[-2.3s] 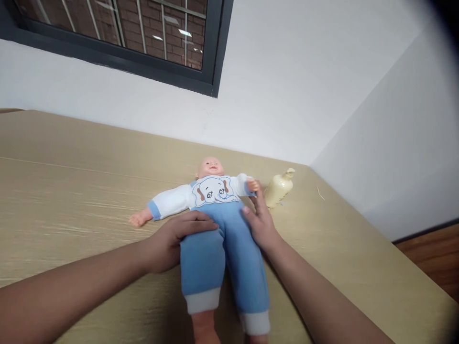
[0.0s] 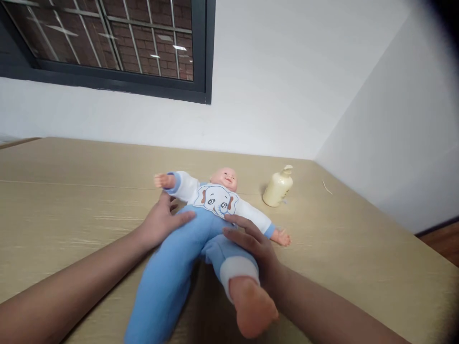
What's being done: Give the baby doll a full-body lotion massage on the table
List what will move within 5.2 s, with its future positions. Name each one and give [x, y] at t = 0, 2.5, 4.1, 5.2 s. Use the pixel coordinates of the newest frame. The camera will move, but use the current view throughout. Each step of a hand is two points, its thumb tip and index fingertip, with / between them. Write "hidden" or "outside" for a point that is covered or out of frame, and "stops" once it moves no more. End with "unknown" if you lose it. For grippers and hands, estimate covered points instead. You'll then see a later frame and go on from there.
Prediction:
left hand: [192, 210]/[184, 184] [200, 223]/[196, 189] [201, 219]/[192, 190] unknown
right hand: [226, 269]/[224, 237] [230, 270]/[216, 264] [228, 254]/[219, 240] [232, 245]/[216, 236]

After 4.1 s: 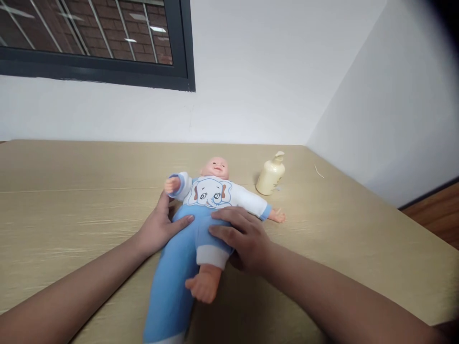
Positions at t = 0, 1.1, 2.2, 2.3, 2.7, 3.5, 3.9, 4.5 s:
right hand: [221, 247]/[210, 235] [225, 238]/[208, 232] [227, 238]/[212, 225] [225, 238]/[211, 222] [217, 293]/[199, 285] [225, 234]/[215, 221] [224, 281]/[205, 267] [231, 221]/[234, 222]

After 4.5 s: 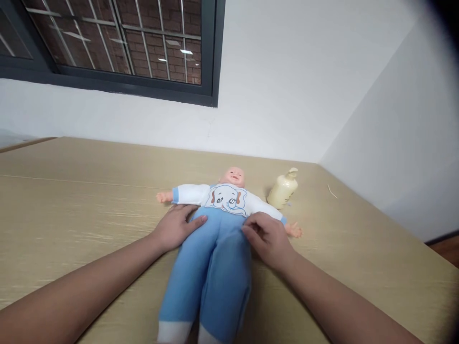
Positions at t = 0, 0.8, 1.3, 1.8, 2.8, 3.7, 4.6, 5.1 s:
baby doll in blue and white outfit: [222, 224] [216, 232] [216, 228] [217, 224] stops
left hand: [205, 217]/[205, 208] [188, 202]/[216, 198] unknown
right hand: [244, 228]/[246, 229] [246, 256]/[243, 240] unknown

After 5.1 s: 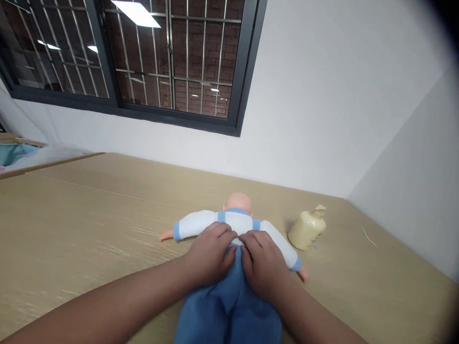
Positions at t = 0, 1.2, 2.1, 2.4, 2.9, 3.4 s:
left hand: [233, 247]/[238, 241] [234, 246]/[241, 229] [234, 247]/[239, 225] [238, 237]/[241, 227] [238, 240]/[241, 222] [229, 236]/[230, 224]
right hand: [245, 248]/[239, 242] [247, 242]/[241, 227] [244, 244]/[242, 223] [242, 242]/[241, 228] [241, 242]/[241, 222] [249, 242]/[249, 223]

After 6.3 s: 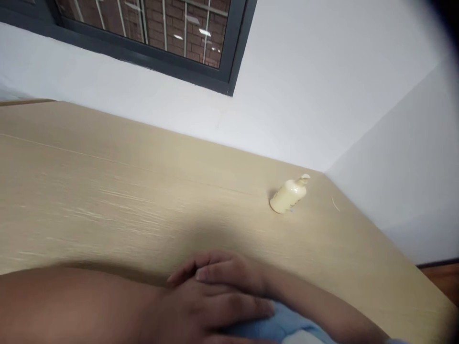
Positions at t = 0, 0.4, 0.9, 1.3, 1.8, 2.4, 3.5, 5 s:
baby doll in blue and white outfit: hidden [271, 331] [264, 331] [265, 328] stops
right hand: [198, 274]/[174, 288] [196, 248]/[185, 246] [202, 239]/[196, 231] [201, 238]/[196, 232] [200, 240]/[196, 232] [202, 238]/[198, 242] [205, 242]/[202, 251] [207, 243]/[203, 251]

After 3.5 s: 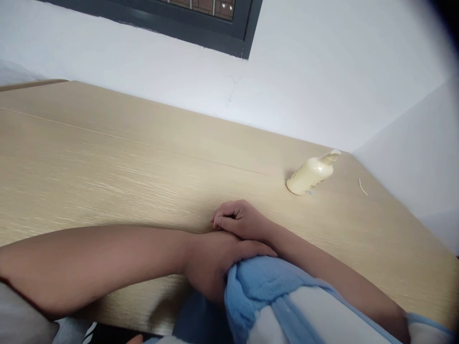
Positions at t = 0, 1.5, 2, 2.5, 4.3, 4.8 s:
baby doll in blue and white outfit: [278, 302] [279, 302] [279, 302] [278, 302] [245, 212] [233, 193]
left hand: [234, 327]/[284, 255] [238, 323]/[284, 254] [238, 331]/[284, 254] [237, 333]/[285, 256] [237, 203]/[242, 187] [228, 181]/[228, 171]

